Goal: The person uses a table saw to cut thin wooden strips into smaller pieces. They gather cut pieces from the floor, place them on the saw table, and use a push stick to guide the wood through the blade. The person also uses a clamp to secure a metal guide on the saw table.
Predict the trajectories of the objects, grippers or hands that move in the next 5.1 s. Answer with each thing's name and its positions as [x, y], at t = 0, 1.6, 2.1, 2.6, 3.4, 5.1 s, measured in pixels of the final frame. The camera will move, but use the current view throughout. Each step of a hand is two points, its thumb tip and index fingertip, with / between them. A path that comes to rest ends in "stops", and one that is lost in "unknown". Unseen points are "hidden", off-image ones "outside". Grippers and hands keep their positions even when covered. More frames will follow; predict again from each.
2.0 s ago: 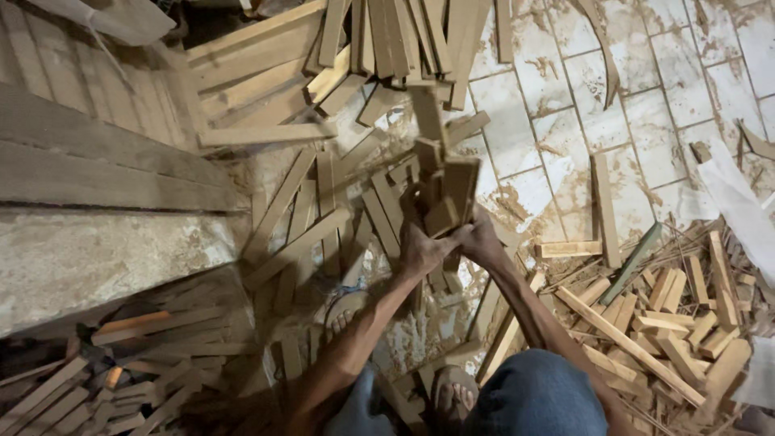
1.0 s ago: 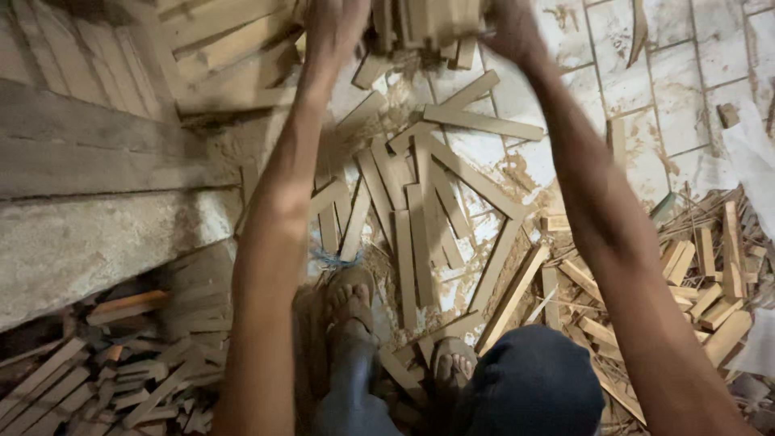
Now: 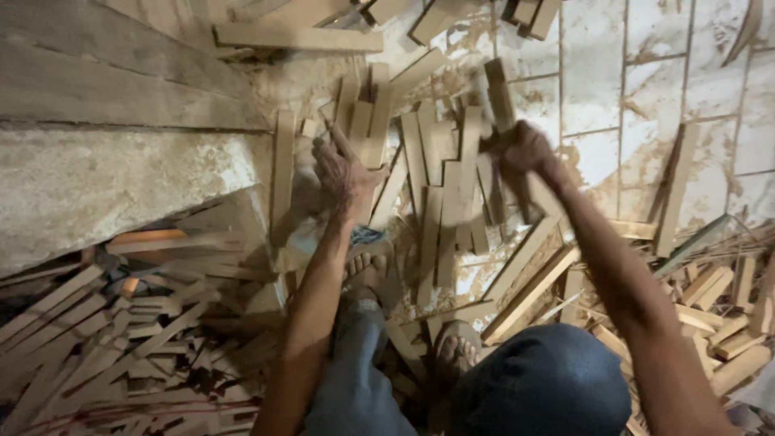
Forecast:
bundle of wooden strips: [442, 188] [513, 187] [491, 105] outside outside hidden
long wooden strip: [676, 188] [676, 188] [676, 188] [648, 172] [621, 157] hidden
flat wooden slat: [409, 78] [409, 78] [409, 78] [409, 78] [422, 90] hidden
left hand: [390, 166]/[325, 118] [504, 228]/[509, 149] [518, 89]/[471, 45] outside [399, 115]/[382, 97] [393, 147]/[387, 133]
right hand: [483, 140]/[491, 136] [476, 198]/[480, 177] [496, 108]/[487, 112] [572, 10]/outside [597, 165]/[603, 156] [523, 208]/[551, 194]

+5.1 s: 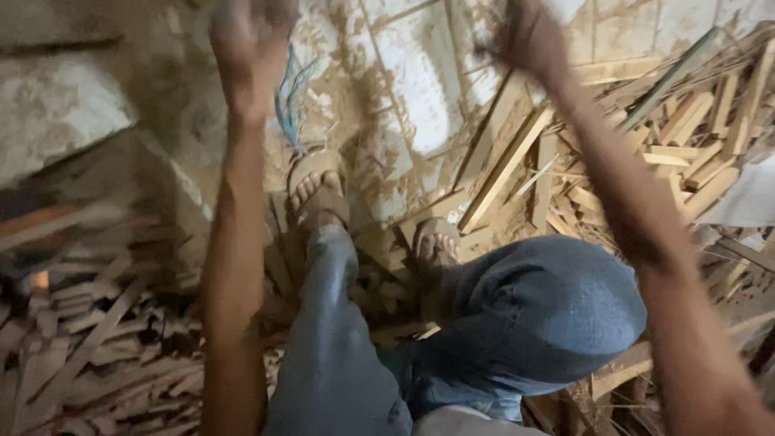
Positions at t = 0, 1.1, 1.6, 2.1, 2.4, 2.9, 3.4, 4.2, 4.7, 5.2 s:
left hand: [294, 14]/outside [321, 62]/[316, 45] [314, 53]/[312, 33] [269, 220]/[272, 208] [266, 322]/[275, 312] outside outside/[467, 415] outside outside outside
right hand: [483, 68]/[514, 42] outside unknown

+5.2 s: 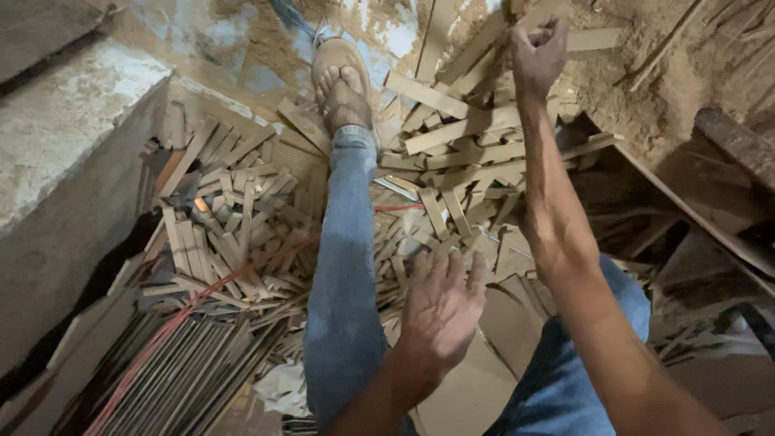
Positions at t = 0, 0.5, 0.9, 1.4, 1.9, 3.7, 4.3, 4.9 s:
short pale wooden strip: hidden hidden hidden [461, 143] [492, 294] outside outside outside
short pencil-marked wooden strip: hidden hidden hidden [474, 142] [518, 311] hidden hidden outside
left hand: [467, 294]/[472, 249] [463, 296]/[468, 255] [474, 314]/[489, 263] [462, 240]/[454, 211] [560, 252]/[560, 219] outside outside outside

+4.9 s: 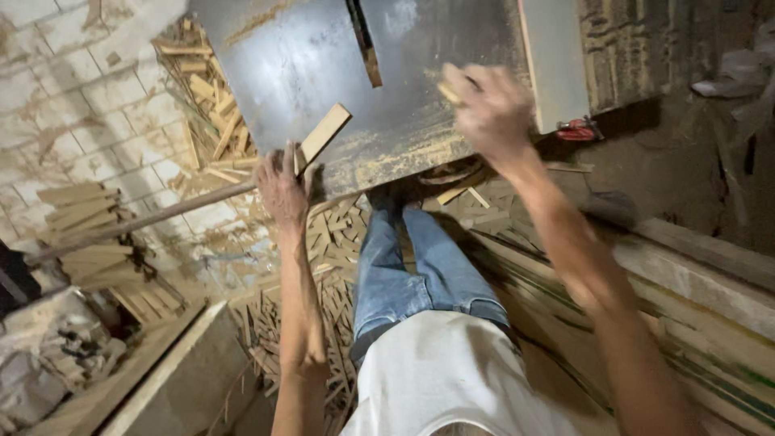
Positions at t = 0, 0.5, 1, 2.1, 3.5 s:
short pale wooden strip: [317, 139] [303, 156] stops
short pencil-marked wooden strip: [451, 92] [430, 72] stops
left hand: [315, 163]/[290, 143] [442, 111]/[443, 81] [552, 146]/[568, 110] [553, 137]/[566, 106] [564, 129]/[575, 109]
right hand: [449, 85]/[450, 74] [496, 181]/[497, 169] [554, 121]/[568, 130] [564, 132]/[571, 123] [564, 139]/[545, 124]

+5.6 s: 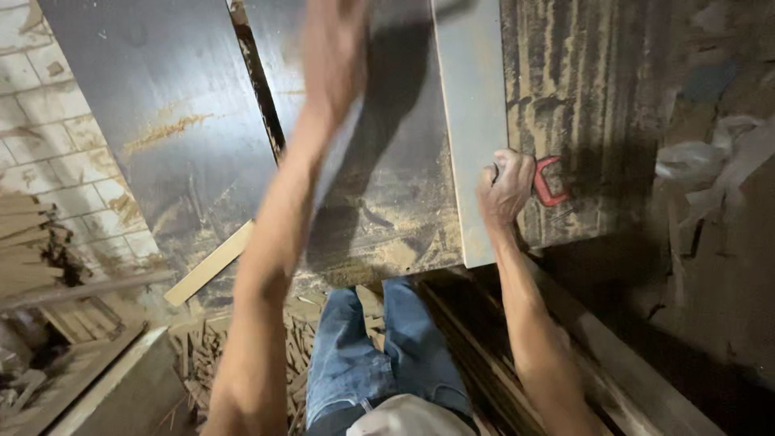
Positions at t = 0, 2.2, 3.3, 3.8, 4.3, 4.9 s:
short pencil-marked wooden strip: hidden [361, 84] hidden [335, 123] stops
long grey guide board: [475, 103] [475, 103] hidden hidden [510, 197] [495, 118]
right hand: [496, 165]/[502, 153] outside unknown

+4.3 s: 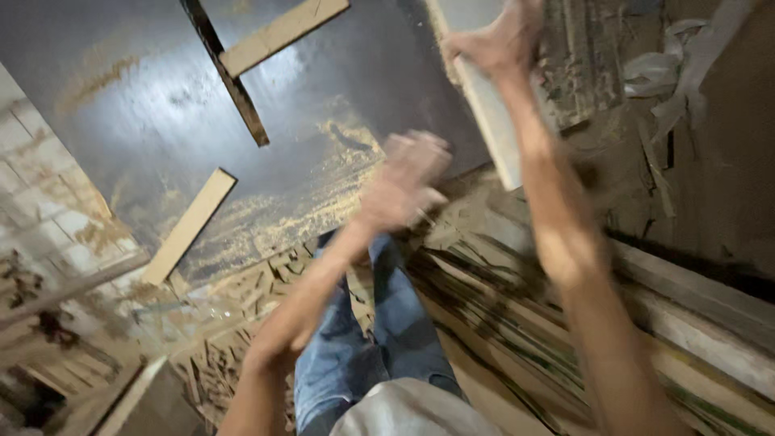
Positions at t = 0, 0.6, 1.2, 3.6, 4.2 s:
short pencil-marked wooden strip: [285, 33] [285, 33] [291, 22] [278, 25] [281, 15]
long grey guide board: [478, 48] outside [413, 11] [410, 63] [404, 51]
left hand: [440, 207]/[440, 165] [410, 222]/[417, 185] [281, 48]/[275, 27] [299, 28]/[288, 1] [297, 25]/outside
right hand: [444, 51]/outside [418, 91]/[465, 20] [414, 95]/[449, 40] [423, 176]/[464, 136] [420, 179]/[462, 143]

